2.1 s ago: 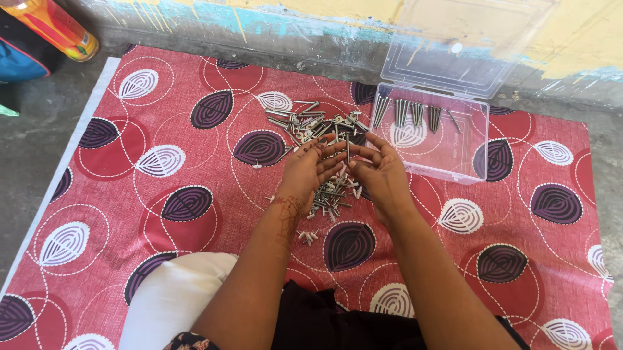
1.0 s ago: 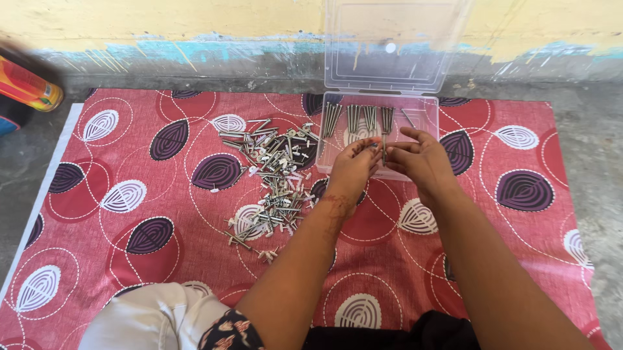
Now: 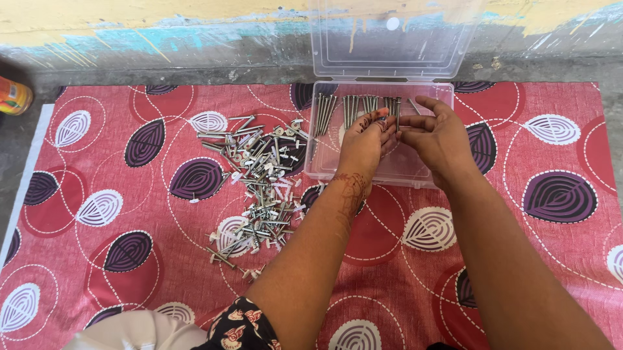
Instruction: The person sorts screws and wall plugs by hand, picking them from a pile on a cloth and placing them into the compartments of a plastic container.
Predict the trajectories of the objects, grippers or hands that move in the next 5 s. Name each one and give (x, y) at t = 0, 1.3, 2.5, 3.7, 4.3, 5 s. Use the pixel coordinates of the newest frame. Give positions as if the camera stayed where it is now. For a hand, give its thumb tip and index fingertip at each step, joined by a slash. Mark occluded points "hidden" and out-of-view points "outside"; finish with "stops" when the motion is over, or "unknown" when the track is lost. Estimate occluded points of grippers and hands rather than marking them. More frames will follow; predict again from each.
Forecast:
left hand: (379, 121)/(387, 112) (397, 113)/(400, 105) (375, 111)/(380, 105) (328, 119)/(339, 109) (228, 185)/(243, 174) (231, 185)/(239, 181)
right hand: (403, 134)/(417, 99) (416, 124)/(422, 94) (402, 132)/(424, 93) (344, 127)/(339, 94) (234, 197)/(229, 166) (254, 222)/(278, 191)

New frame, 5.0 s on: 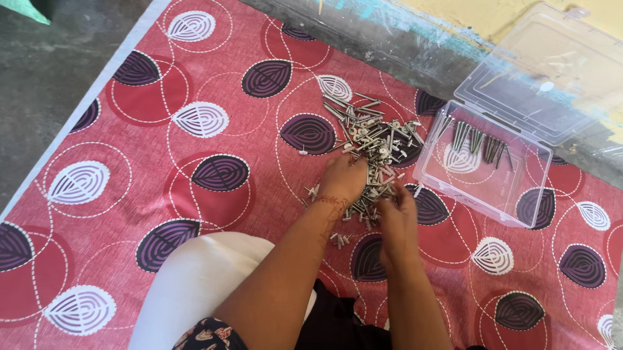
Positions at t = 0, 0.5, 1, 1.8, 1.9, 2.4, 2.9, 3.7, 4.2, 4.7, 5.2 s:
long silver screw: hidden hidden hidden hidden hidden hidden hidden hidden (361, 161) (372, 159) (406, 169)
handful of screws and wall plugs: (370, 194) (380, 179) (374, 168) (376, 168) (378, 169) (390, 161) (377, 174) hidden hidden hidden hidden
left hand: (362, 160)/(352, 156) (377, 160)/(386, 170) (355, 145)/(347, 137) (371, 144)/(383, 143) (370, 144)/(381, 141) (352, 135)/(368, 132) (343, 137)/(353, 138) (352, 143)/(355, 143) (347, 141)/(360, 143) (360, 141)/(371, 142) (394, 150)/(402, 154)
right hand: (378, 201)/(394, 180) (384, 187)/(385, 160) (395, 160)/(417, 130) (390, 158)/(379, 144) (389, 157)/(380, 143) (411, 168)/(413, 140) (423, 181)/(429, 156) (385, 176)/(390, 159) (380, 170)/(384, 155) (387, 177)/(390, 152) (421, 194)/(424, 161)

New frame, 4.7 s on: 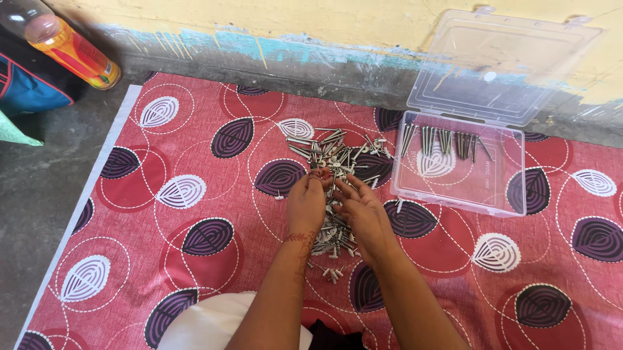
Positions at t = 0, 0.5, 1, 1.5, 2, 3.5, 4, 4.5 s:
long silver screw: (332, 187) (362, 189) (448, 162) (500, 138) (482, 147) hidden hidden (484, 150)
left hand: (315, 174)/(328, 171) (345, 175)/(359, 175) (427, 148)/(439, 145) (490, 121)/(491, 122) (469, 130)/(478, 139) (487, 131)/(485, 136) (480, 127)/(484, 130) (425, 144)/(433, 137)
right hand: (346, 202)/(348, 176) (378, 211)/(378, 178) (487, 185)/(471, 146) (553, 151)/(532, 126) (511, 145)/(498, 135) (520, 132)/(496, 132) (529, 133)/(501, 121) (490, 149)/(456, 132)

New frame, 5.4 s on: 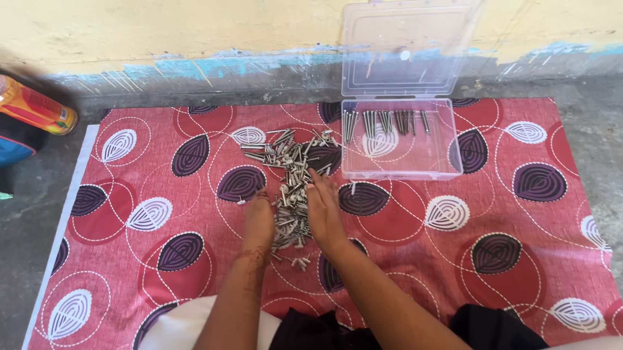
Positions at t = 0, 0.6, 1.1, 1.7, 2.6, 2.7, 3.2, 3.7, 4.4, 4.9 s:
handful of screws and wall plugs: (291, 206) (285, 195) (290, 194) (295, 211) (292, 204) (293, 205) hidden hidden hidden hidden
left hand: (259, 192)/(267, 192) (267, 184)/(288, 183) (259, 181)/(277, 172) (257, 181)/(270, 174) (271, 186)/(288, 182) (269, 185)/(286, 181) (274, 188)/(287, 185) (259, 189)/(250, 190) (269, 195)/(270, 192) (268, 193)/(284, 195)
right hand: (310, 187)/(312, 169) (285, 200)/(293, 177) (309, 187)/(297, 176) (334, 203)/(332, 191) (321, 193)/(318, 176) (324, 193)/(321, 175) (306, 211)/(309, 186) (299, 212)/(297, 186) (284, 216)/(289, 188) (286, 214)/(293, 182)

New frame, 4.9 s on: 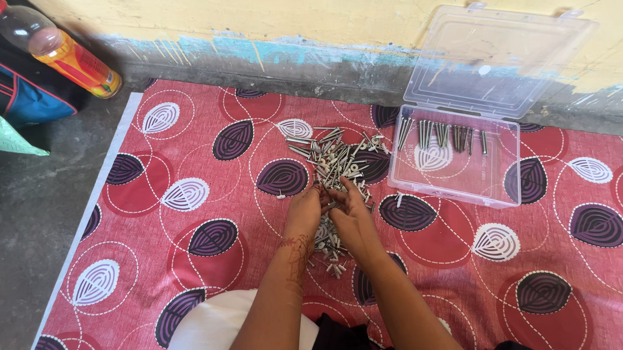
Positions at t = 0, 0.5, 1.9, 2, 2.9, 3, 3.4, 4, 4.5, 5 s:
thin silver screw: (328, 205) (347, 190) (442, 123) (441, 124) (444, 134) (444, 136) hidden hidden hidden hidden
left hand: (315, 187)/(330, 191) (343, 184)/(356, 188) (441, 139)/(453, 139) (437, 140)/(443, 143) (438, 137)/(444, 139) (438, 135)/(446, 138) (432, 139)/(443, 141) (302, 217)/(299, 211) (323, 183)/(341, 197) (321, 174)/(342, 175)
right hand: (333, 211)/(341, 179) (358, 210)/(362, 166) (452, 142)/(464, 118) (450, 144)/(463, 119) (452, 147)/(465, 119) (452, 149)/(466, 119) (435, 148)/(448, 109) (372, 221)/(380, 173) (357, 248)/(360, 189) (354, 207)/(376, 172)

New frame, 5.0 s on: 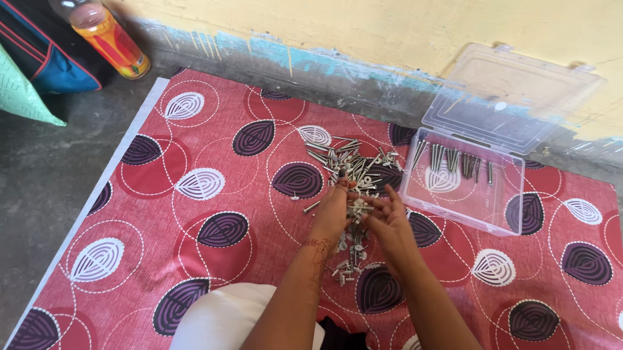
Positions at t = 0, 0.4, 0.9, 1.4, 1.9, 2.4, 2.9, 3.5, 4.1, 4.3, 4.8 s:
handful of screws and wall plugs: (358, 208) (353, 210) (357, 224) (354, 211) (358, 197) (358, 197) (358, 197) hidden hidden hidden hidden
left hand: (338, 181)/(356, 186) (326, 177)/(342, 178) (345, 198)/(338, 202) (338, 190)/(346, 197) (331, 187)/(338, 190) (348, 204)/(351, 207) (350, 202)/(357, 215) (359, 195)/(366, 194) (368, 194)/(373, 187) (379, 195)/(384, 197) (384, 202)/(376, 191)
right hand: (366, 217)/(389, 187) (382, 216)/(396, 189) (369, 244)/(382, 214) (379, 234)/(387, 200) (391, 229)/(400, 199) (371, 236)/(379, 206) (361, 237)/(371, 205) (377, 233)/(388, 193) (393, 235)/(400, 187) (393, 232)/(402, 191) (394, 232)/(403, 196)

